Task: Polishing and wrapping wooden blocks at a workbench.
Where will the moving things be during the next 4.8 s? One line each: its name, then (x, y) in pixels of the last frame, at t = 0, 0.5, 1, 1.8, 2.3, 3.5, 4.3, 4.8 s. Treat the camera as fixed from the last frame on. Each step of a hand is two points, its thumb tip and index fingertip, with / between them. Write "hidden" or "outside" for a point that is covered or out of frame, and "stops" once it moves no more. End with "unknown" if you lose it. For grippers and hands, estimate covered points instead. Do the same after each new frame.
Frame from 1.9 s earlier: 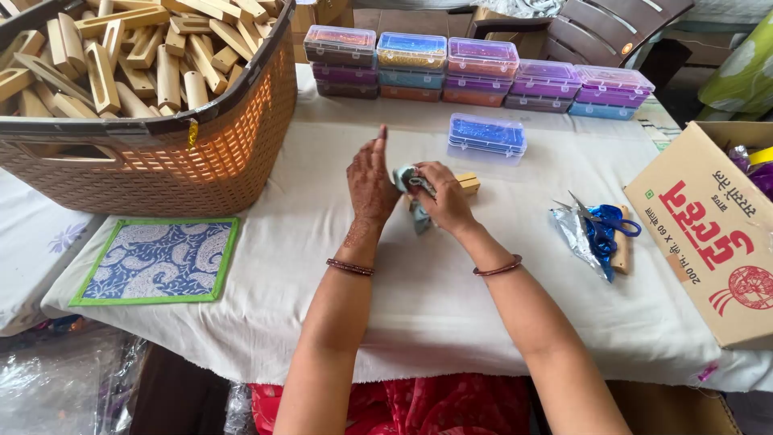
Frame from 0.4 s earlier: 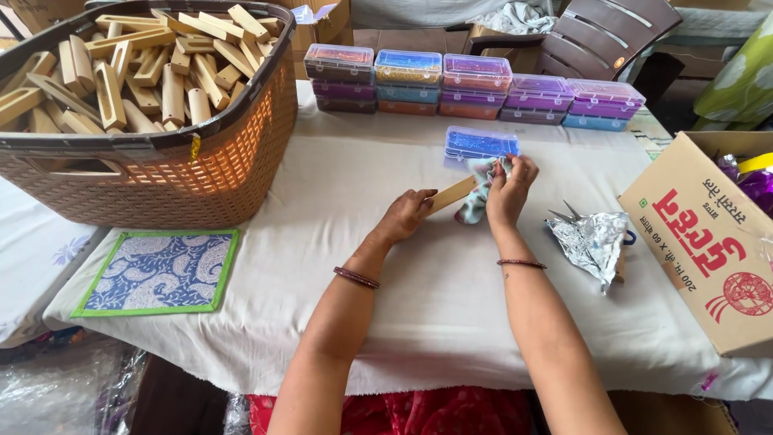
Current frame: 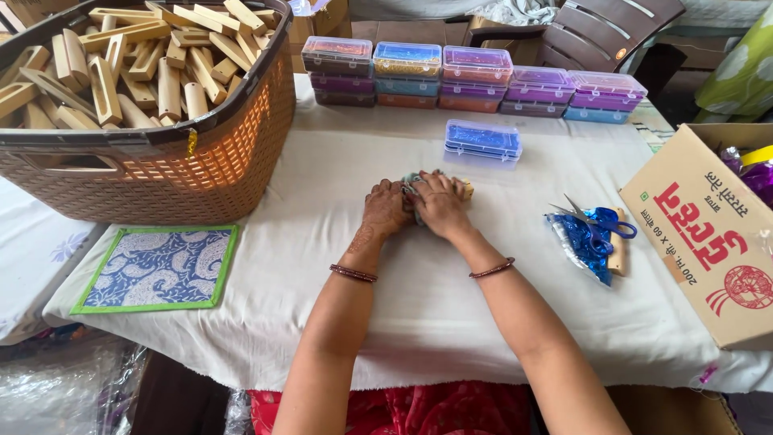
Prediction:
light blue patterned cloth: (413, 188) (458, 173) (399, 189) (397, 191) (466, 174) (413, 183) (401, 168) (485, 150)
slotted wooden block: (440, 190) (432, 193) (436, 192) (442, 193) (430, 192) (443, 187) (418, 146) (450, 184)
slotted wooden block: (442, 197) (434, 202) (439, 201) (445, 201) (433, 201) (445, 194) (427, 147) (456, 190)
left hand: (417, 210)/(399, 186) (418, 226)/(401, 199) (413, 218)/(401, 196) (405, 211)/(395, 197) (413, 218)/(402, 189) (418, 202)/(413, 182) (408, 166)/(424, 165) (444, 179)/(449, 183)
right hand: (412, 199)/(411, 181) (476, 181)/(473, 165) (403, 209)/(404, 189) (398, 205)/(395, 185) (469, 180)/(473, 166) (417, 190)/(420, 173) (415, 188)/(412, 172) (498, 152)/(502, 135)

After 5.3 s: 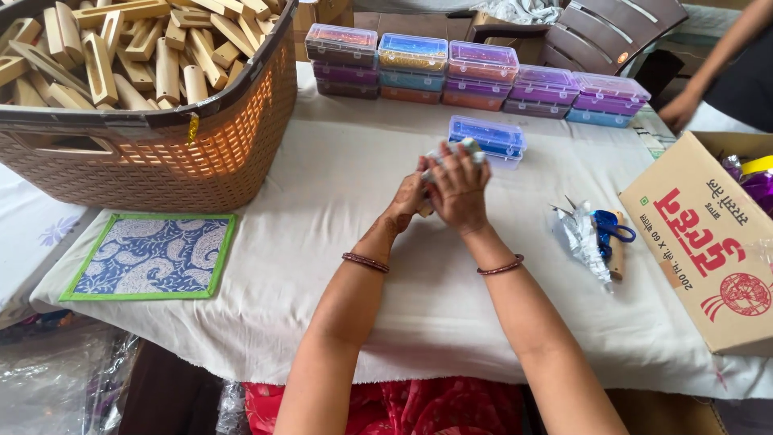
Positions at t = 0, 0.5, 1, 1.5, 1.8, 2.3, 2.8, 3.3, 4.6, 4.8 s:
light blue patterned cloth: (449, 157) (468, 158) (473, 160) (453, 181) (453, 169) (452, 181) (438, 213) (421, 175) (445, 179) (449, 185)
slotted wooden block: (444, 176) (437, 162) (445, 196) (431, 189) (427, 194) (430, 194) (424, 195) hidden (434, 194) (441, 196)
slotted wooden block: (446, 187) (445, 212) (445, 212) (445, 212) (430, 211) (435, 205) (431, 203) hidden (438, 206) (443, 207)
left hand: (424, 161)/(446, 179) (438, 175)/(430, 166) (453, 179)/(462, 183) (429, 201)/(429, 175) (442, 214)/(423, 187) (425, 220)/(416, 168) (420, 221)/(411, 153) (421, 219)/(415, 153) (432, 219)/(418, 151) (430, 216)/(416, 149)
right hand: (425, 183)/(427, 157) (466, 164)/(473, 145) (466, 162)/(473, 144) (455, 171)/(461, 164) (453, 162)/(465, 146) (455, 182)/(463, 163) (430, 203)/(426, 202) (429, 181)/(423, 178) (460, 177)/(462, 162) (422, 198)/(422, 179)

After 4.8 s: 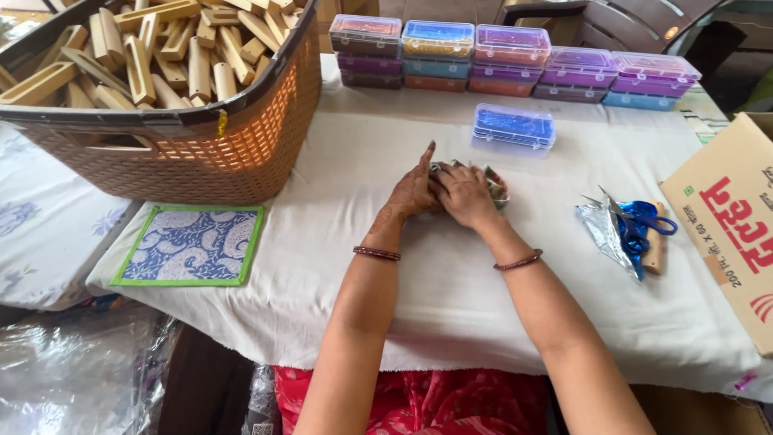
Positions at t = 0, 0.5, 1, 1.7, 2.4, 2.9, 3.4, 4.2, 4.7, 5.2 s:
light blue patterned cloth: (465, 176) (460, 156) (435, 176) (513, 149) (485, 175) (435, 178) (481, 183) (483, 169) (438, 164) (472, 183)
slotted wooden block: (457, 187) (450, 183) (440, 188) (463, 179) (456, 183) (462, 181) (463, 175) (461, 178) (440, 143) (460, 172)
slotted wooden block: (458, 199) (452, 198) (442, 202) (470, 192) (458, 192) (464, 188) (465, 183) (463, 188) (448, 146) (461, 185)
left hand: (445, 208)/(430, 140) (456, 205)/(426, 141) (443, 195)/(425, 143) (448, 203)/(443, 187) (434, 204)/(438, 150) (435, 194)/(424, 137) (452, 190)/(454, 167) (453, 177)/(462, 172) (424, 154)/(444, 155) (455, 170)/(463, 170)
right hand: (437, 189)/(437, 171) (467, 162)/(475, 150) (444, 181)/(448, 167) (529, 155)/(529, 145) (489, 163)/(494, 157) (433, 181)/(439, 173) (487, 152)/(488, 154) (498, 149)/(499, 137) (420, 193)/(417, 164) (502, 143)/(488, 140)

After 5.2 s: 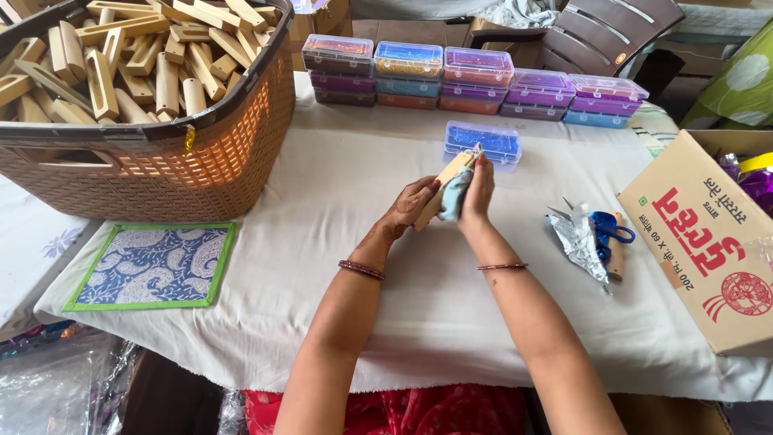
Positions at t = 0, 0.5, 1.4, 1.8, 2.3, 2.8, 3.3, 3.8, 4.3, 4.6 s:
light blue patterned cloth: (455, 193) (415, 216) (446, 178) (444, 158) (453, 180) (414, 178) (453, 170) (411, 185) (454, 170) (415, 186)
slotted wooden block: (443, 184) (392, 156) (421, 193) (422, 192) (427, 190) (443, 187) (429, 190) (443, 189) (430, 189) (427, 189)
slotted wooden block: (444, 196) (398, 163) (424, 201) (424, 200) (429, 199) (445, 196) (431, 199) (445, 197) (432, 198) (429, 199)
left hand: (439, 181)/(446, 181) (393, 165)/(377, 147) (412, 214)/(403, 163) (413, 213)/(404, 159) (414, 215)/(403, 158) (405, 201)/(394, 151) (416, 214)/(398, 153) (402, 204)/(390, 150) (412, 212)/(398, 150) (411, 213)/(395, 151)
right hand: (483, 155)/(469, 153) (407, 195)/(413, 174) (432, 183)/(441, 170) (432, 176)/(434, 159) (452, 179)/(457, 171) (406, 198)/(401, 184) (459, 179)/(460, 168) (406, 203)/(405, 190) (461, 175)/(464, 166) (420, 180)/(427, 185)

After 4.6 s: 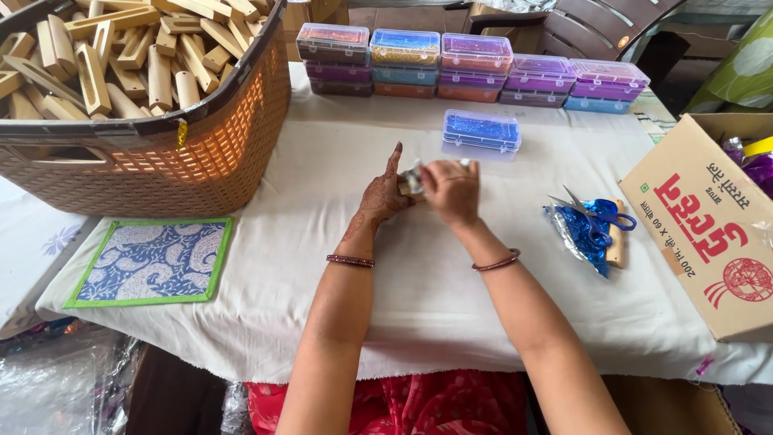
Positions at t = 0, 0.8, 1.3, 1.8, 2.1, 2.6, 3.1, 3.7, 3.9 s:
light blue patterned cloth: (417, 178) (466, 158) (423, 173) (456, 166) (412, 180) (463, 168) (437, 169) (414, 168) (430, 166)
slotted wooden block: (429, 181) (434, 182) (437, 182) (432, 182) (445, 180) (433, 180) (425, 183) (445, 180) (424, 182)
slotted wooden block: (431, 191) (437, 190) (440, 190) (435, 191) (447, 188) (436, 190) (428, 192) (448, 189) (426, 190)
right hand: (421, 172)/(429, 177) (475, 150)/(478, 148) (417, 186)/(418, 169) (460, 173)/(458, 158) (410, 194)/(410, 180) (469, 170)/(468, 156) (429, 181)/(432, 169) (408, 186)/(408, 168) (427, 181)/(429, 166)

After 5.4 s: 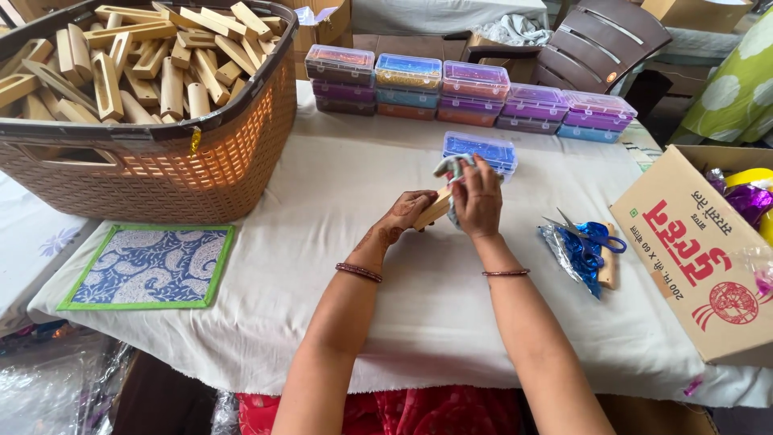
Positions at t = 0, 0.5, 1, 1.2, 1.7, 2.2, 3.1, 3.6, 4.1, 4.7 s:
light blue patterned cloth: (454, 173) (415, 187) (448, 177) (469, 178) (425, 198) (450, 219) (434, 192) (386, 197) (469, 173) (406, 182)
slotted wooden block: (436, 205) (428, 168) (432, 209) (440, 202) (430, 195) (419, 188) (420, 219) (399, 163) (437, 200) (427, 166)
slotted wooden block: (440, 211) (436, 171) (435, 215) (444, 209) (434, 202) (424, 194) (425, 225) (407, 164) (443, 204) (435, 169)
left hand: (429, 196)/(440, 196) (412, 180)/(419, 184) (427, 194)/(438, 201) (427, 196)/(438, 201) (422, 212)/(424, 202) (417, 180)/(401, 161) (431, 196)/(442, 191) (385, 167)/(393, 153) (436, 190)/(441, 190) (409, 176)/(422, 181)
right hand: (448, 183)/(459, 160) (408, 209)/(408, 185) (442, 191)/(451, 167) (469, 176)/(479, 158) (429, 188)/(435, 179) (449, 190)/(450, 189) (439, 186)/(441, 171) (391, 221)/(393, 202) (477, 181)/(478, 169) (399, 212)/(399, 180)

